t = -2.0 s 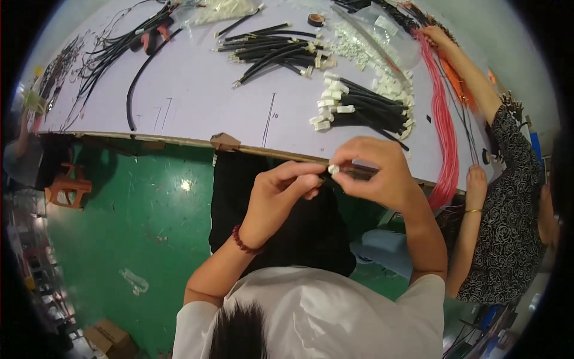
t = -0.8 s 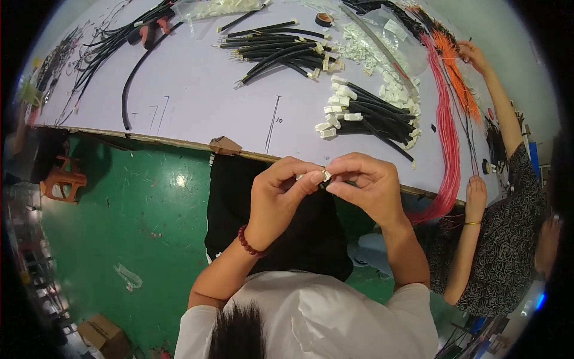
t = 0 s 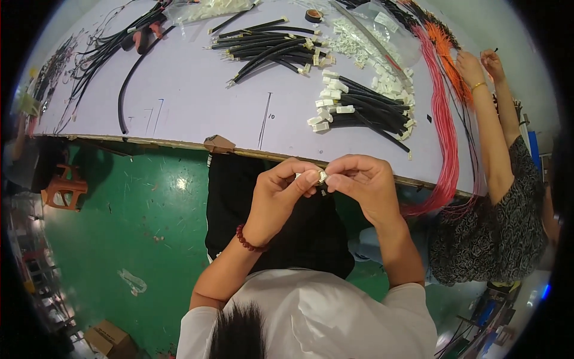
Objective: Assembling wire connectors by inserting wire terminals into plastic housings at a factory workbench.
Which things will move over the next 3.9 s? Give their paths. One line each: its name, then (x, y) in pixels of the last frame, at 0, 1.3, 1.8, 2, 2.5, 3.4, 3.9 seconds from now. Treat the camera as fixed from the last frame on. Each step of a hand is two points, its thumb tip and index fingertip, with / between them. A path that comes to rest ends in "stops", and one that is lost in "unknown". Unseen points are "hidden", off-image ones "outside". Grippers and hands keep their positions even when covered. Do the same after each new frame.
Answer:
black sleeved cable: (323, 188) (365, 93) (364, 95) (366, 95) (374, 95) (377, 94) (383, 96)
small white connector piece: (323, 177) (354, 52) (357, 54) (356, 53) (364, 55) stops
left hand: (313, 173)/(319, 176) (351, 50)/(347, 58) (349, 51)/(345, 59) (350, 51)/(348, 58) (359, 52)/(360, 61) (359, 53)/(363, 59) (357, 47)/(355, 50)
right hand: (331, 182)/(329, 170) (358, 59)/(354, 50) (362, 58)/(359, 49) (364, 58)/(360, 48) (368, 56)/(361, 49) (371, 61)/(370, 51) (369, 61)/(375, 45)

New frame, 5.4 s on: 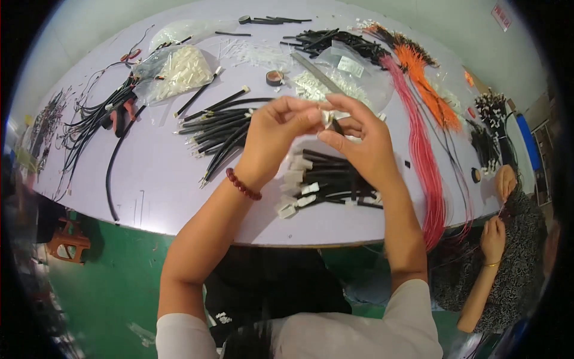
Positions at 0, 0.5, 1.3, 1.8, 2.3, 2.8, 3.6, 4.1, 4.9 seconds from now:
black sleeved cable: (348, 157) (342, 175) hidden hidden hidden hidden hidden hidden hidden
black sleeved cable: hidden hidden (212, 148) (288, 296) (309, 307) (316, 313) (321, 319) (320, 317) (315, 317)
left hand: (315, 113)/(314, 112) (236, 143)/(232, 131) (198, 159)/(197, 154) (278, 298)/(276, 290) (280, 305)/(282, 294) (281, 305)/(286, 302) (292, 324)/(286, 325) (290, 326)/(285, 328) (291, 313)/(292, 309)
right hand: (328, 134)/(332, 97) (369, 180)/(370, 171) (353, 196)/(358, 179) (295, 301)/(292, 291) (305, 308)/(305, 300) (303, 311)/(303, 305) (307, 317)/(305, 322) (304, 321)/(301, 326) (302, 315)/(302, 312)

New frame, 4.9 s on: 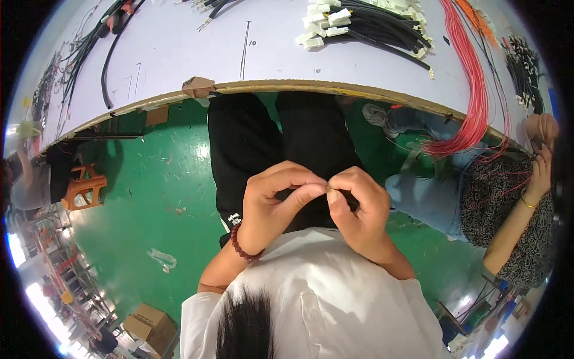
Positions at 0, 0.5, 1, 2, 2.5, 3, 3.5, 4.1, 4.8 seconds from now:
black sleeved cable: (350, 197) (367, 185) (413, 150) (346, 179) (349, 188) (348, 191) (346, 183) (340, 139) (349, 136)
white connector housing: hidden hidden hidden (311, 148) (308, 180) (307, 183) (313, 178) (286, 149) (295, 143)
left hand: (318, 191)/(319, 185) (335, 174)/(335, 173) outside (310, 157)/(307, 132) (308, 189)/(302, 173) (307, 190)/(303, 177) (310, 183)/(306, 175) (292, 151)/(289, 143) (295, 148)/(305, 132)
right hand: (333, 193)/(333, 189) (350, 182)/(353, 180) (405, 146)/(405, 144) (340, 169)/(339, 169) (333, 183)/(335, 184) (328, 189)/(329, 188) (331, 179)/(331, 176) outside outside

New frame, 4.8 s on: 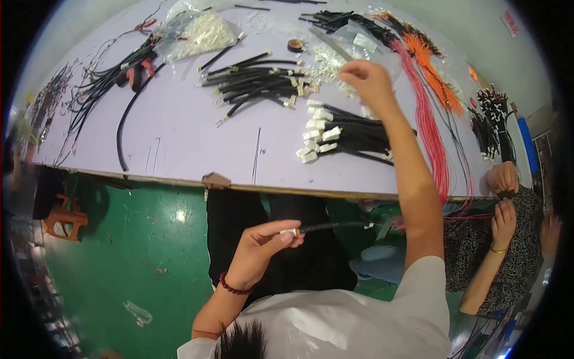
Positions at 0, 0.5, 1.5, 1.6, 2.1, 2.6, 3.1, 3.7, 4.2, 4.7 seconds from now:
black sleeved cable: (330, 226) (334, 245) (333, 261) (334, 262) (339, 264) (341, 272) (340, 272) (394, 161) (354, 139) hidden
white connector housing: (289, 232) (302, 246) (307, 259) (308, 261) (315, 268) (312, 274) (319, 272) (361, 152) (327, 133) hidden
left hand: (289, 236)/(296, 223) (301, 247)/(309, 242) (301, 260)/(306, 242) (301, 262)/(300, 235) (307, 266)/(304, 241) (305, 274)/(306, 255) (311, 272)/(316, 269) (279, 232)/(289, 225) (277, 215)/(285, 214) (234, 113)/(230, 98)
right hand: (342, 79)/(342, 76) (314, 247)/(316, 240) (312, 265)/(317, 253) (313, 268)/(317, 257) (317, 276)/(320, 264) (321, 276)/(325, 267) (321, 276)/(324, 267) (373, 160)/(382, 144) (338, 151)/(340, 131) (301, 85)/(298, 78)

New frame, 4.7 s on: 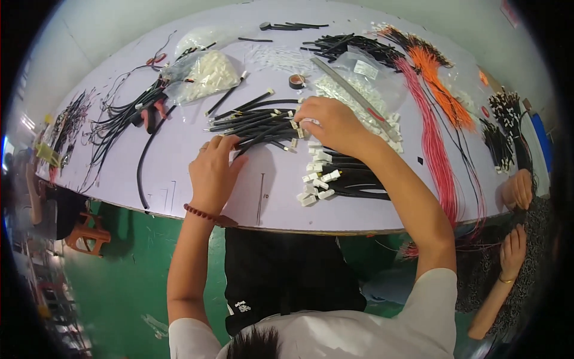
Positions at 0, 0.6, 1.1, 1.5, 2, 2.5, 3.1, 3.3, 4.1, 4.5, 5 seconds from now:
black sleeved cable: (265, 136) (287, 163) (329, 284) (329, 299) (321, 302) (333, 299) (335, 298) (334, 303) (325, 300) (330, 297) (325, 293)
left hand: (243, 158)/(238, 144) (252, 195)/(238, 168) (300, 282)/(307, 267) (304, 295)/(312, 284) (302, 304)/(298, 291) (308, 307)/(296, 301) (305, 308)/(302, 300) (305, 306)/(301, 298) (303, 295)/(305, 290) (307, 291)/(307, 289) (301, 288)/(300, 288)
right hand: (305, 127)/(301, 120) (342, 164)/(341, 158) (354, 294)/(357, 290) (333, 305)/(335, 296) (317, 302)/(319, 296) (326, 299)/(325, 300) (325, 300)/(324, 299) (322, 301)/(323, 297) (312, 299)/(314, 295) (317, 296)/(318, 293) (310, 294)/(311, 291)

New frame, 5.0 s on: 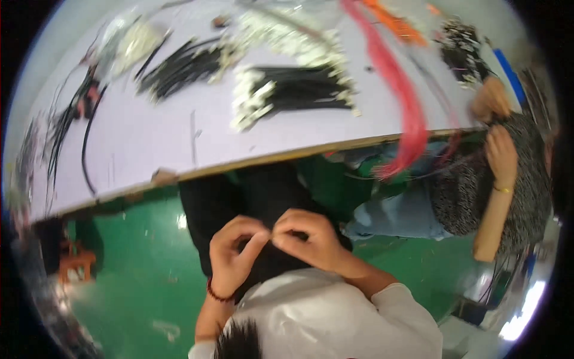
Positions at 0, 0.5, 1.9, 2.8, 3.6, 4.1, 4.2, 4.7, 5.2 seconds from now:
black sleeved cable: (294, 235) (292, 233) (299, 238) (331, 201) (336, 203) (321, 227) (321, 230) (322, 236) (322, 236)
white connector housing: hidden hidden hidden hidden (317, 191) (287, 221) (287, 224) (295, 236) (294, 237)
left hand: (265, 235)/(263, 236) (262, 227)/(262, 227) (269, 231)/(270, 237) (266, 42)/(272, 34) (310, 191)/(320, 181) (282, 224)/(289, 216) (281, 225)/(288, 218) (285, 239)/(294, 231) (286, 238)/(291, 232)
right hand: (278, 240)/(278, 237) (279, 234)/(282, 232) (283, 243)/(290, 238) (331, 214)/(334, 214) (338, 201)/(341, 199) (311, 233)/(313, 233) (309, 235)/(312, 235) (303, 239)/(308, 240) (304, 240)/(307, 239)

